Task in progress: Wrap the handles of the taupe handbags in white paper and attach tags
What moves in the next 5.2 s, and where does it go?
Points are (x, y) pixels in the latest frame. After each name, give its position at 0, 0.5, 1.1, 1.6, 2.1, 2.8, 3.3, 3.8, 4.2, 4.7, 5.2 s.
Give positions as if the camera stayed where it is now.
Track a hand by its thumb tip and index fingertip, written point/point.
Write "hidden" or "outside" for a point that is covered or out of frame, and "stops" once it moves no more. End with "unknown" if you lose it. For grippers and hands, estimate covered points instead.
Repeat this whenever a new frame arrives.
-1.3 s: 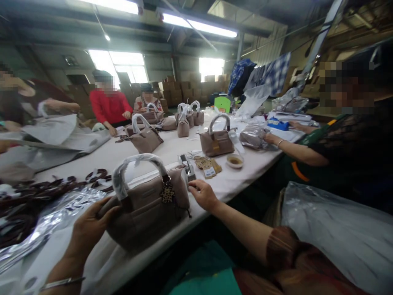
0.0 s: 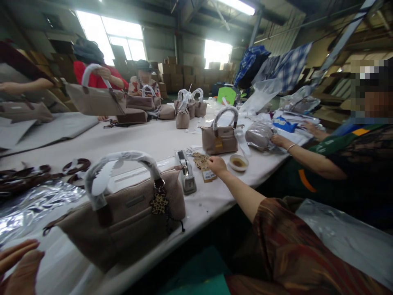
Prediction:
taupe handbag with charm: (126, 220) (126, 220) (126, 220) (126, 220) (133, 229) (136, 228) (153, 222) (138, 234) (137, 231) (137, 233) (136, 226)
brown barcode hang tag: hidden (205, 172) (186, 210) outside (149, 242) (158, 229) (158, 227) (123, 260) (105, 255) (93, 266) (108, 262)
right hand: (209, 161)/(208, 162) (203, 162)/(203, 165) (173, 210)/(178, 216) (123, 266)/(126, 266) (129, 207)/(132, 212) (130, 200)/(132, 204) (112, 204)/(123, 199) (96, 238)/(104, 229) (87, 235)/(91, 235) (87, 248)/(92, 240) (91, 247)/(107, 231)

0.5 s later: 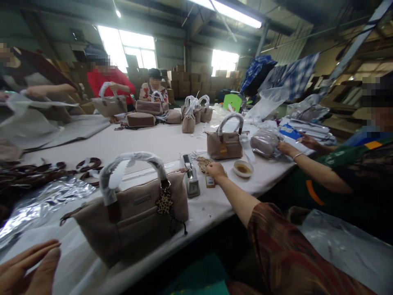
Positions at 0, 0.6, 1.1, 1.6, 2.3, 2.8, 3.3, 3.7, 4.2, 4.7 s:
taupe handbag with charm: (135, 217) (135, 217) (135, 217) (139, 227) (141, 226) (157, 222) (144, 232) (143, 228) (142, 230) (142, 223)
brown barcode hang tag: (209, 176) (189, 212) outside (154, 239) (163, 228) (162, 227) (130, 254) (114, 247) (103, 257) (116, 255)
right hand: (208, 167)/(207, 169) (179, 209)/(182, 215) (130, 259)/(132, 260) (137, 205)/(139, 210) (138, 198)/(140, 202) (122, 201)/(131, 197) (107, 231)/(114, 224) (100, 227)/(103, 227) (100, 239)/(103, 232) (103, 239)/(116, 226)

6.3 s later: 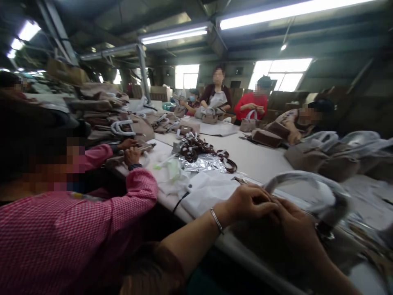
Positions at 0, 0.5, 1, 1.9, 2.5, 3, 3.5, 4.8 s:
taupe handbag with charm: (292, 242) (283, 235) (287, 228) (287, 226) (290, 234) (296, 229) stops
brown barcode hang tag: (267, 207) (268, 206) (270, 205) (270, 203) (263, 204) (258, 205) stops
left hand: (275, 208)/(272, 205) (269, 201)/(274, 198) (267, 195)/(270, 201) (267, 197)/(268, 204) (267, 201)/(267, 206) (247, 184)/(247, 179) (253, 189)/(244, 175) (349, 260)/(330, 255)
right hand: (269, 200)/(265, 199) (271, 200)/(268, 201) (274, 193)/(273, 199) (276, 193)/(273, 199) (269, 197)/(265, 201) (304, 224)/(303, 210) (343, 243)/(336, 241) unknown

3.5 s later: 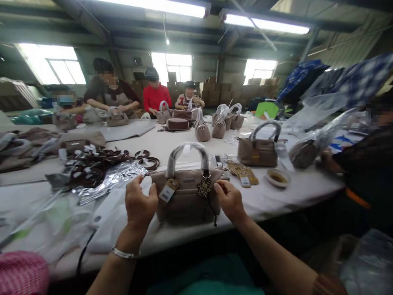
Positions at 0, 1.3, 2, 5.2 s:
left hand: (158, 184)/(147, 175) (217, 193)/(213, 197) (215, 188)/(213, 191) (206, 185)/(213, 189)

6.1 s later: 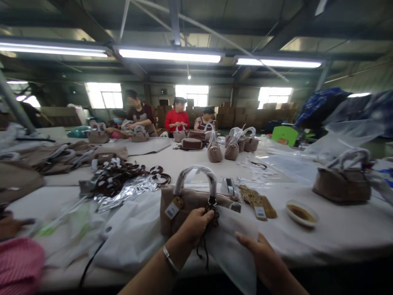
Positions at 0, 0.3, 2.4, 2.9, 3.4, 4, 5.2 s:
white wrapping paper sheet: (232, 244) (236, 252) (240, 230) (239, 230) (238, 231) (236, 230) hidden
white paper strips: hidden hidden (151, 205) (151, 205) (149, 203) (151, 193) (145, 155)
right hand: (241, 230)/(232, 223) (235, 229)/(235, 229) (236, 217)/(238, 212) stops

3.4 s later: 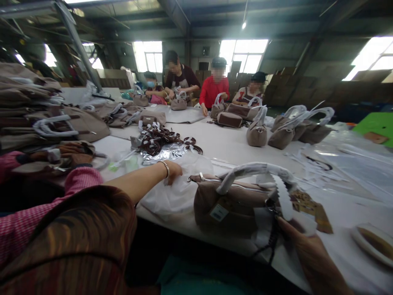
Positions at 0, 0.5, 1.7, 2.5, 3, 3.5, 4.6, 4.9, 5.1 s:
white wrapping paper sheet: (278, 231) (275, 229) hidden hidden hidden (259, 201) (265, 236) (263, 229) (260, 236)
white paper strips: (183, 171) (186, 162) (183, 122) (203, 104) (211, 114) (211, 114) hidden hidden hidden
left hand: (169, 185)/(177, 181) (175, 169)/(177, 167) (179, 111)/(176, 112) (202, 110)/(200, 110) (207, 128)/(208, 129) (212, 159)/(217, 160) (257, 214)/(247, 212) (254, 214)/(243, 211) (247, 226)/(245, 225)

